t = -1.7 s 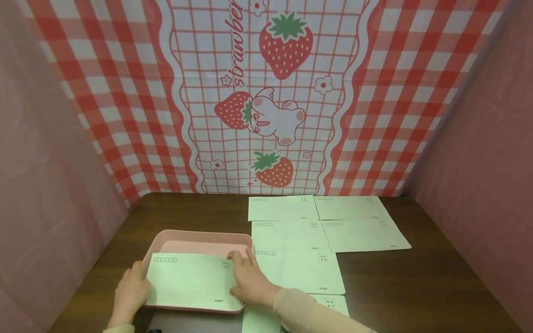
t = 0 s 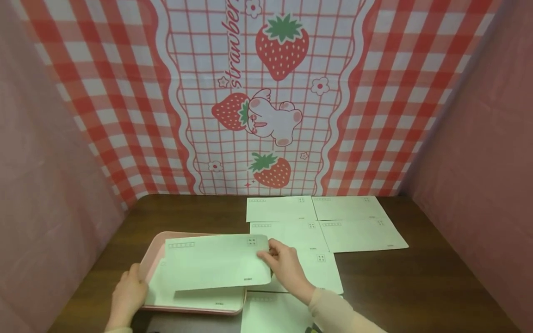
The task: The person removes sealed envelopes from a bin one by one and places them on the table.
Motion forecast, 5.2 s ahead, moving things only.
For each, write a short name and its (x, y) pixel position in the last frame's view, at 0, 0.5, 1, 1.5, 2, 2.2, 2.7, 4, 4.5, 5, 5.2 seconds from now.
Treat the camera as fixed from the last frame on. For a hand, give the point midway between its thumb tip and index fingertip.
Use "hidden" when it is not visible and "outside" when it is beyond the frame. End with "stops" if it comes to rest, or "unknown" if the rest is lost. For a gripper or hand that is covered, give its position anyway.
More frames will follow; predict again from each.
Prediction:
white envelope: (218, 262) (259, 264) (316, 266) (358, 261) (381, 268) stops
right hand: (267, 254) (306, 249) (362, 248) (405, 250) (431, 256) (432, 256) (425, 259) (381, 246) (292, 255) (244, 275) (239, 277)

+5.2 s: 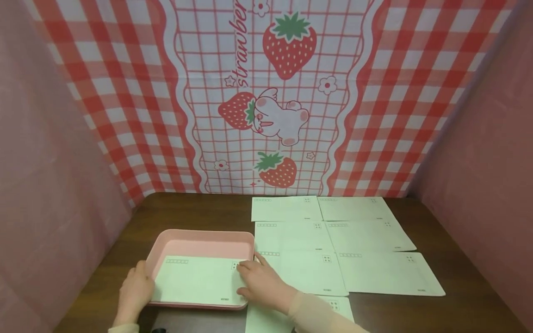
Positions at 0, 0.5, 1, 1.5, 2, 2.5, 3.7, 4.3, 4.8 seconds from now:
white envelope: (202, 280) (201, 280) (201, 279) (201, 281) (199, 281) (200, 278) (239, 273) (279, 279) (336, 281)
right hand: (244, 276) (241, 278) (240, 276) (241, 278) (242, 267) (244, 262) (283, 248) (326, 254) (382, 268)

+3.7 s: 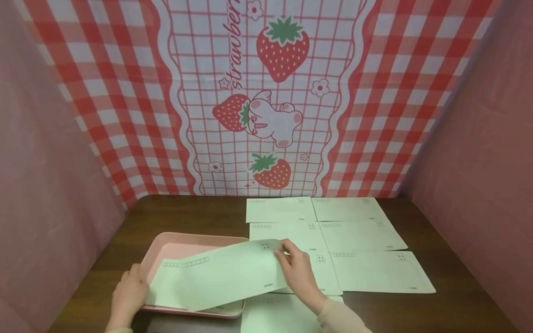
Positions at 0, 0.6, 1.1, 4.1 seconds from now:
white envelope: (234, 274) (274, 279) (330, 280) (394, 318)
right hand: (278, 248) (320, 254) (375, 267) (419, 296)

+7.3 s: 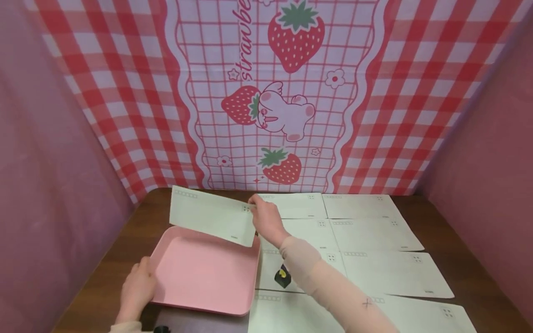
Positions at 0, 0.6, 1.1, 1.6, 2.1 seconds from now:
white envelope: (213, 216) (230, 210) (222, 213) (222, 213) (220, 221)
right hand: (255, 205) (264, 196) (257, 206) (258, 210) (258, 211)

